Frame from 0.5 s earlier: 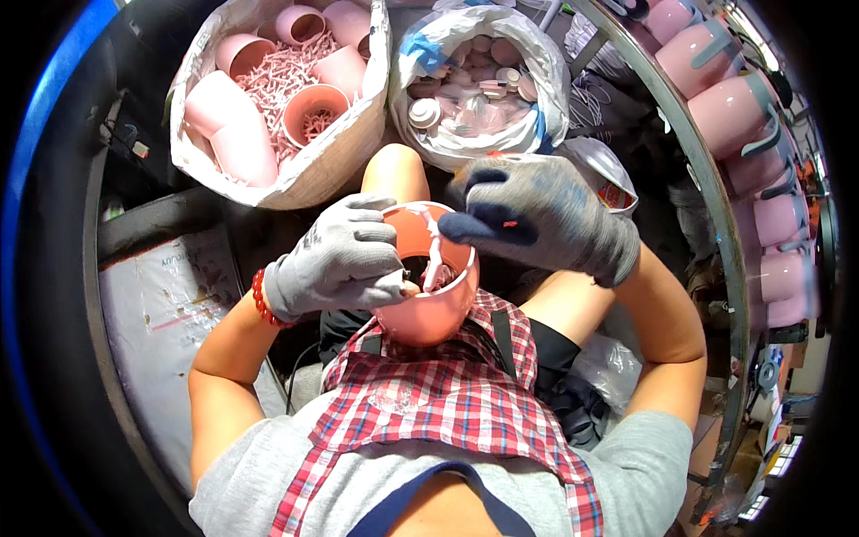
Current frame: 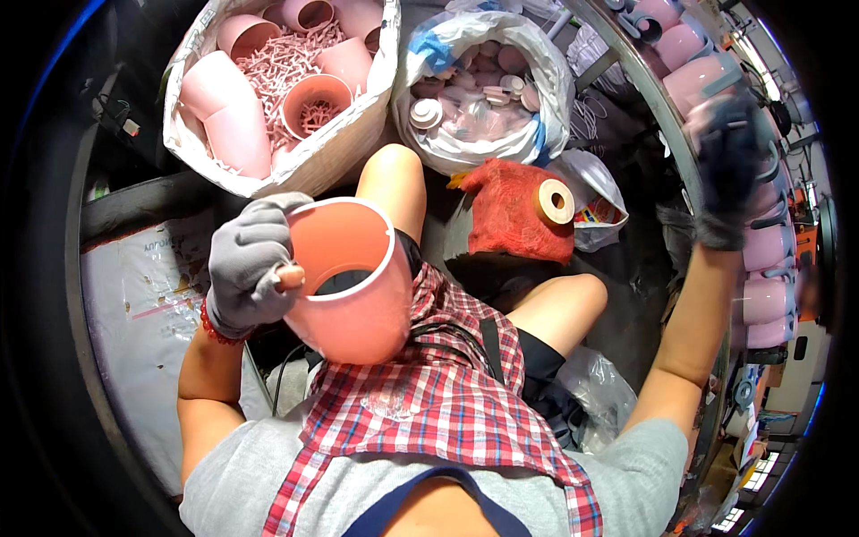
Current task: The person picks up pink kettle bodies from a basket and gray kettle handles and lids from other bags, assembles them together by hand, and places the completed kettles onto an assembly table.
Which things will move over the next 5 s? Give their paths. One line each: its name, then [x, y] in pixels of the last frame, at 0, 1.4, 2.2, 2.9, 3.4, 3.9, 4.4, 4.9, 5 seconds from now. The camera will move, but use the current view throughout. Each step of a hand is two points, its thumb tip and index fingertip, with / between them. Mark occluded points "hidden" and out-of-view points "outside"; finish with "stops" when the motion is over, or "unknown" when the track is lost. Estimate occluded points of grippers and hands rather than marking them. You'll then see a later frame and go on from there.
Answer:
pink kettle body: [346, 282] [398, 269] [490, 285] [496, 292] [476, 318] [471, 325] [476, 319] [489, 272] [503, 236]
gray kettle top with spout and handle: hidden hidden hidden [611, 281] [519, 262] [512, 269] [501, 265] [495, 205] [505, 171]
round wooden ring block: [554, 201] [554, 201] [554, 201] [554, 201] [554, 201] [554, 201] [554, 201] [542, 188] [537, 186]
left hand: [316, 275]/[275, 274] [364, 190]/[386, 191] [460, 295]/[482, 208] [455, 296]/[500, 228] [451, 313]/[486, 238] [444, 313]/[484, 249] [464, 304]/[492, 212] [490, 234]/[477, 158] [510, 213]/[488, 126]
right hand: [695, 122]/[698, 113] [523, 445]/[536, 452] [484, 438]/[494, 422] [662, 311]/[656, 288] [580, 271]/[574, 246] [579, 288]/[562, 259] [559, 275]/[549, 248] [554, 194]/[563, 177] [521, 191]/[555, 166]

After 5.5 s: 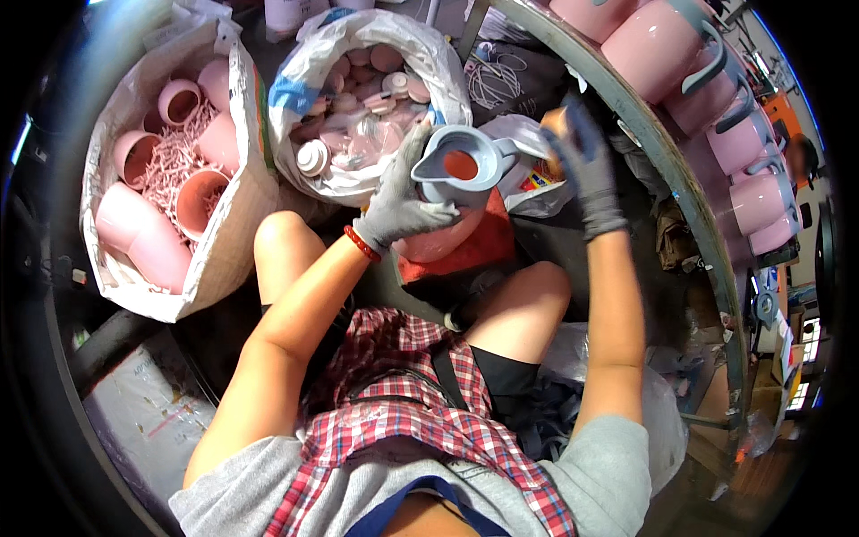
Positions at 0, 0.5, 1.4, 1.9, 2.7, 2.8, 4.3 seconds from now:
pink kettle body: [440, 228] [444, 227] [451, 170] [517, 160] [491, 220] [490, 223] [470, 273]
gray kettle top with spout and handle: [462, 165] [458, 187] [393, 103] [478, 93] [375, 188] [370, 193] [312, 257]
round wooden ring block: [556, 128] [466, 133] [476, 185] [479, 205] hidden hidden hidden
pink kettle lid: hidden hidden hidden hidden [327, 171] [323, 173] [249, 287]
left hand: [463, 217]/[433, 123] [460, 236]/[436, 140] [417, 150]/[387, 122] [331, 173]/[333, 128] [330, 190]/[322, 134] [323, 178]/[313, 138] [291, 270]/[272, 233]
right hand: [546, 134]/[570, 103] [445, 157]/[465, 88] [514, 161]/[492, 150] [572, 177]/[555, 158] [558, 250]/[561, 223] [553, 257]/[559, 227] [506, 342]/[496, 316]

